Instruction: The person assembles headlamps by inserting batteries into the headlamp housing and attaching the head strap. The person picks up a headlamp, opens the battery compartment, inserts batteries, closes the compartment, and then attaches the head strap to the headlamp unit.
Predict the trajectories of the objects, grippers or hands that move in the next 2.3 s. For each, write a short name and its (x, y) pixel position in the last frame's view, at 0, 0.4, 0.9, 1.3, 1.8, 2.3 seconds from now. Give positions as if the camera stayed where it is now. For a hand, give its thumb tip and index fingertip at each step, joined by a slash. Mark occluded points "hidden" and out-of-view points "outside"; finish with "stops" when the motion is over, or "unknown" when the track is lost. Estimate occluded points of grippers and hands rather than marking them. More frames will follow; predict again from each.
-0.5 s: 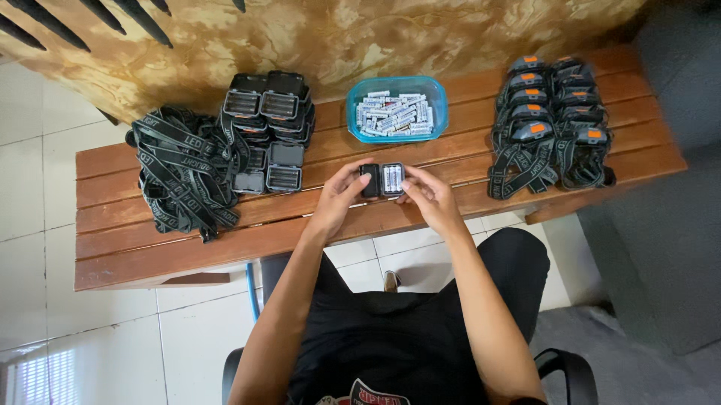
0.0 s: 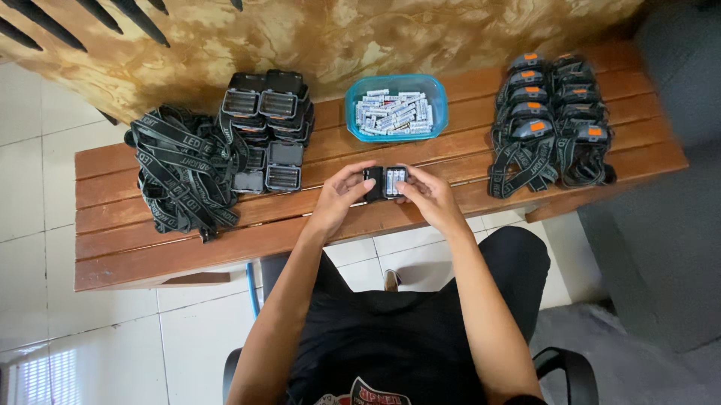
left hand: (374, 182)/(373, 158) (378, 191)/(374, 163) (378, 191)/(371, 163) (385, 193)/(372, 169) (377, 183)/(369, 166) (383, 187)/(379, 169)

